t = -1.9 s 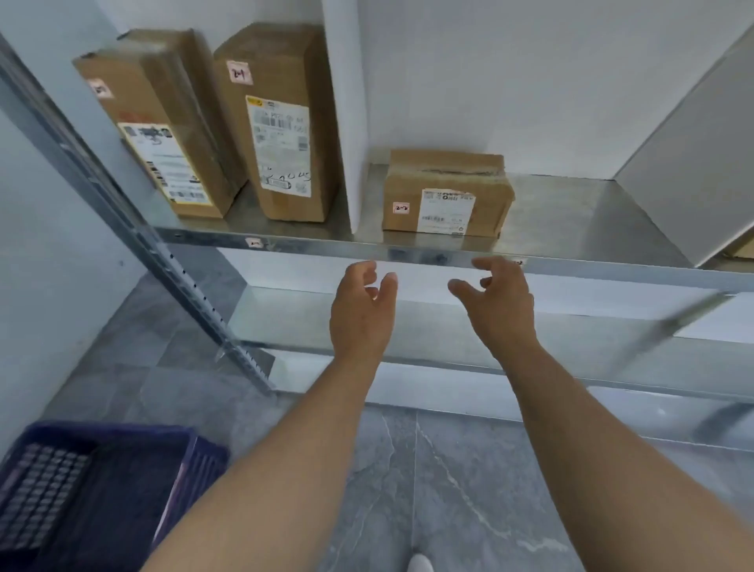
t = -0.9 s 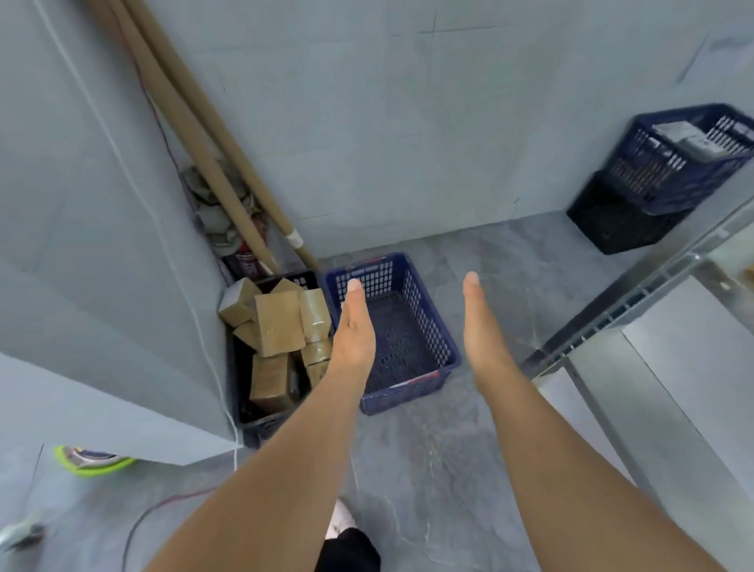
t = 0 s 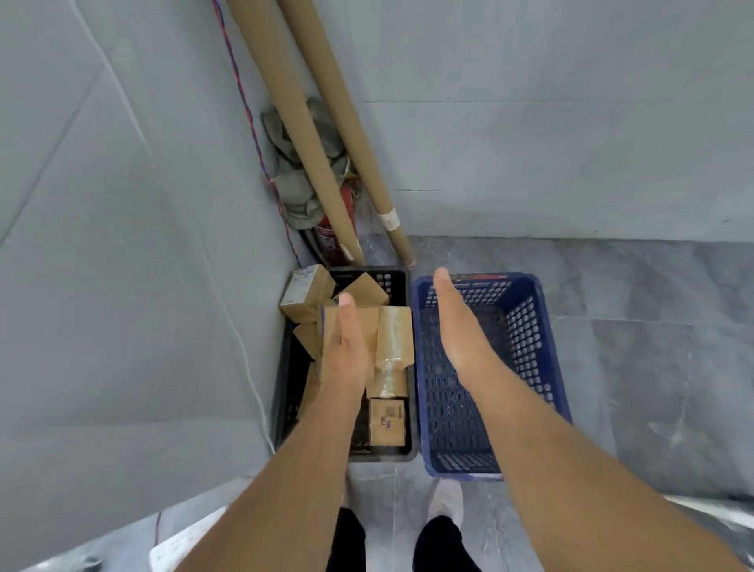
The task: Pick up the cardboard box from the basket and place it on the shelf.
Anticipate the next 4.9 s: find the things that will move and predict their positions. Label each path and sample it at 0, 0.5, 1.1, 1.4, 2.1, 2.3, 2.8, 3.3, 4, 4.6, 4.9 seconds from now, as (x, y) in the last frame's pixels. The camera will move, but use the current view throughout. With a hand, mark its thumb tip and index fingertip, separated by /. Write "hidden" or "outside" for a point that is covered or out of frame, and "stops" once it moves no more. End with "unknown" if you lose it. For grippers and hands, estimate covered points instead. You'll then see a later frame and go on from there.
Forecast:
flat cardboard box with blue tape: (363, 334) (363, 334) (349, 343) (344, 327) (349, 355) (350, 351) (348, 352) (326, 385) (330, 398) (337, 377) (337, 395)
left hand: (343, 293)/(345, 309) (301, 290)/(311, 301) (314, 281)/(323, 298) (291, 290)/(317, 302) (299, 333)/(319, 338) (300, 334)/(320, 340) (303, 325)/(322, 343) (294, 374)/(310, 395) (319, 364)/(313, 352) (326, 351)/(314, 352) (315, 361)/(307, 381)
right hand: (439, 268)/(443, 278) (374, 281)/(377, 294) (365, 285)/(368, 301) (380, 283)/(367, 306) (373, 345)/(366, 337) (377, 338)/(369, 340) (378, 331)/(368, 343) (331, 322)/(334, 345) (372, 354)/(358, 361) (349, 330)/(339, 340) (362, 351)/(353, 362)

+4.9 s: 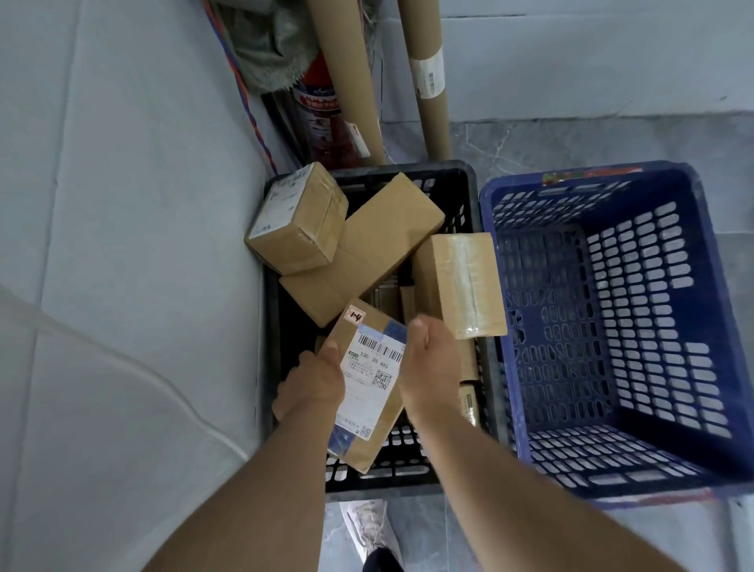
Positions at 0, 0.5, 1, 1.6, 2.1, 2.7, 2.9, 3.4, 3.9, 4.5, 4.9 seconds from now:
flat cardboard box with blue tape: (366, 383) (368, 393) (409, 381) hidden hidden hidden hidden hidden hidden hidden hidden
left hand: (327, 338)/(316, 367) (312, 377)/(318, 397) (312, 342)/(336, 379) unknown
right hand: (420, 322)/(404, 344) (406, 362)/(398, 362) (474, 346)/(429, 381) unknown

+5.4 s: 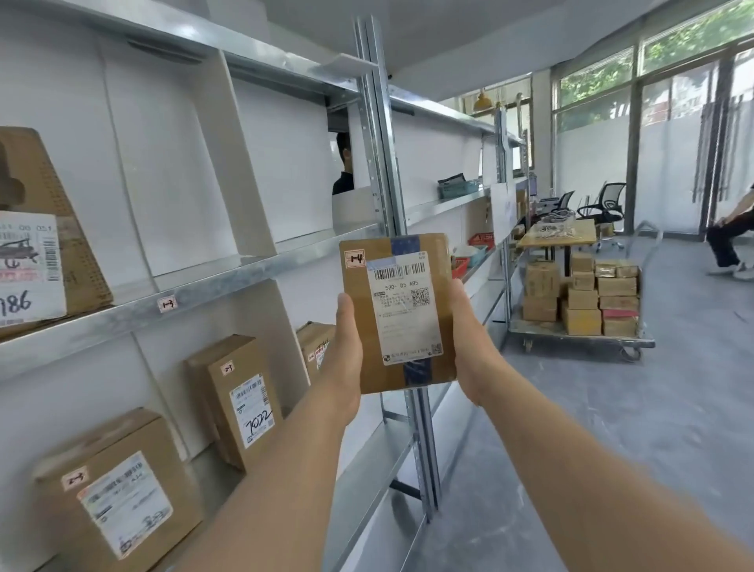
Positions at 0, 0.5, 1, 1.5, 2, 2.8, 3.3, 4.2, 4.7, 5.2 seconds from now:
flat cardboard box with blue tape: (399, 311) (369, 226) (349, 177) (333, 184) (310, 198) (293, 203) (297, 203) (318, 231) hidden hidden
left hand: (347, 289)/(389, 294) (335, 200)/(351, 216) (316, 162)/(332, 169) (314, 163)/(299, 180) (298, 238)/(268, 208) (280, 242)/(249, 210) (288, 230)/(252, 213) (213, 340)/(209, 351) unknown
right hand: (455, 279)/(408, 301) (404, 200)/(370, 219) (372, 154)/(339, 170) (343, 170)/(319, 179) (323, 227)/(313, 214) (309, 230)/(299, 215) (309, 224)/(302, 200) (238, 322)/(235, 326) unknown

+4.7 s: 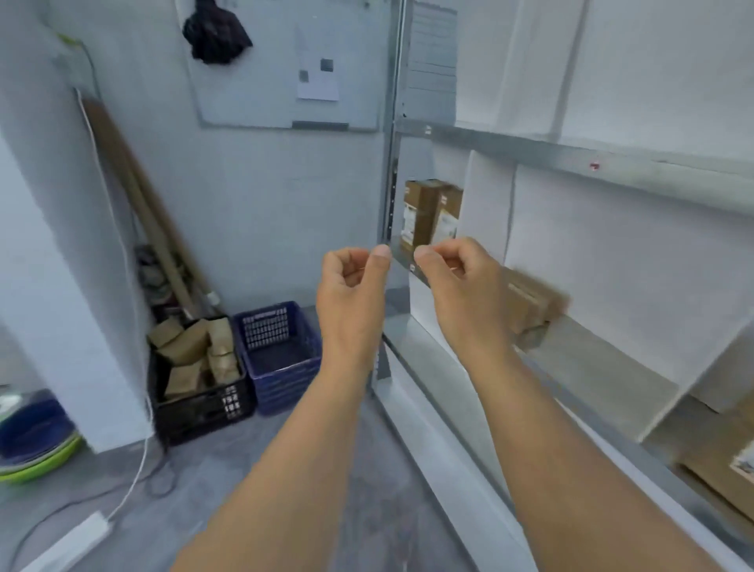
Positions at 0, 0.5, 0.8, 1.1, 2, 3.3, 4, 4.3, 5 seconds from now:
small cardboard box with clear tape: (220, 335) (220, 335) (220, 335) (220, 335) (220, 335) (218, 332) (215, 348) (206, 357) (214, 359)
left hand: (382, 245)/(376, 255) (245, 249)/(247, 253) (225, 219)/(224, 233) (188, 213)/(184, 222) (167, 253)/(174, 273) (187, 313)/(202, 320) (188, 326)/(196, 339) (192, 333)/(181, 336) (190, 348)/(196, 356)
right hand: (419, 242)/(421, 251) (282, 232)/(282, 239) (273, 207)/(270, 213) (248, 201)/(245, 208) (205, 252)/(209, 263) (230, 306)/(223, 318) (223, 314)/(216, 327) (226, 319)/(227, 333) (227, 317)/(230, 329)

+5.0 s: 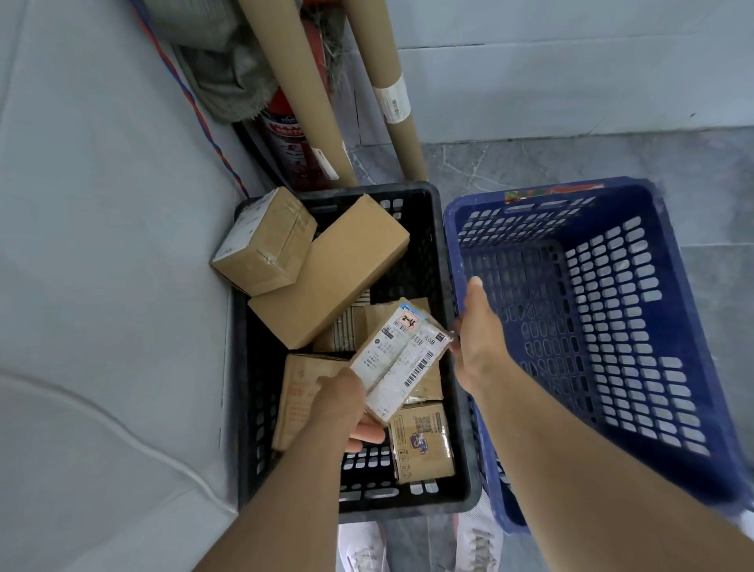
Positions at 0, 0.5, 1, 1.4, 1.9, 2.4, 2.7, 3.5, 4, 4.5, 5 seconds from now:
small cardboard box with clear tape: (398, 360) (419, 359) (431, 339) (494, 327) hidden hidden hidden hidden hidden hidden hidden
left hand: (344, 377)/(359, 393) (383, 335)/(418, 352) (390, 322)/(436, 336) (456, 300)/(538, 322) unknown
right hand: (470, 280)/(461, 296) (445, 319)/(414, 347) (464, 331)/(433, 351) (582, 314)/(516, 342) unknown

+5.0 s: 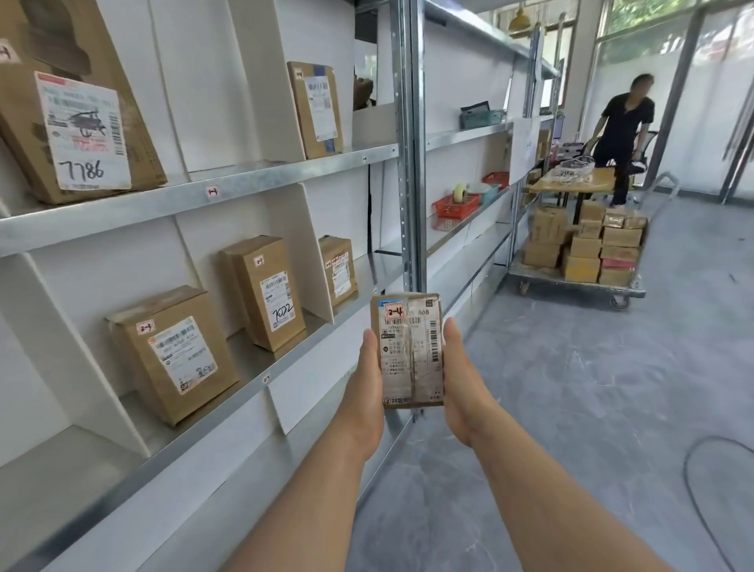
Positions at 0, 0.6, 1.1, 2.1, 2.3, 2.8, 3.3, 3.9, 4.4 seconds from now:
small cardboard box with clear tape: (409, 350) (465, 307) (493, 286) (422, 241) (410, 235) (392, 238) (383, 251) (372, 252) (374, 250)
left hand: (371, 332)/(415, 328) (438, 292)/(470, 290) (473, 274)/(497, 273) (408, 234)/(423, 231) (400, 232)/(406, 230) (392, 235)/(382, 241) (394, 268)/(378, 254) (381, 268)/(363, 257) (381, 267)/(357, 258)
right hand: (447, 321)/(402, 336) (491, 285)/(455, 302) (512, 265)/(479, 282) (432, 228)/(411, 236) (423, 219)/(402, 230) (400, 224)/(385, 240) (396, 265)/(388, 253) (387, 264)/(377, 252) (387, 262)/(378, 246)

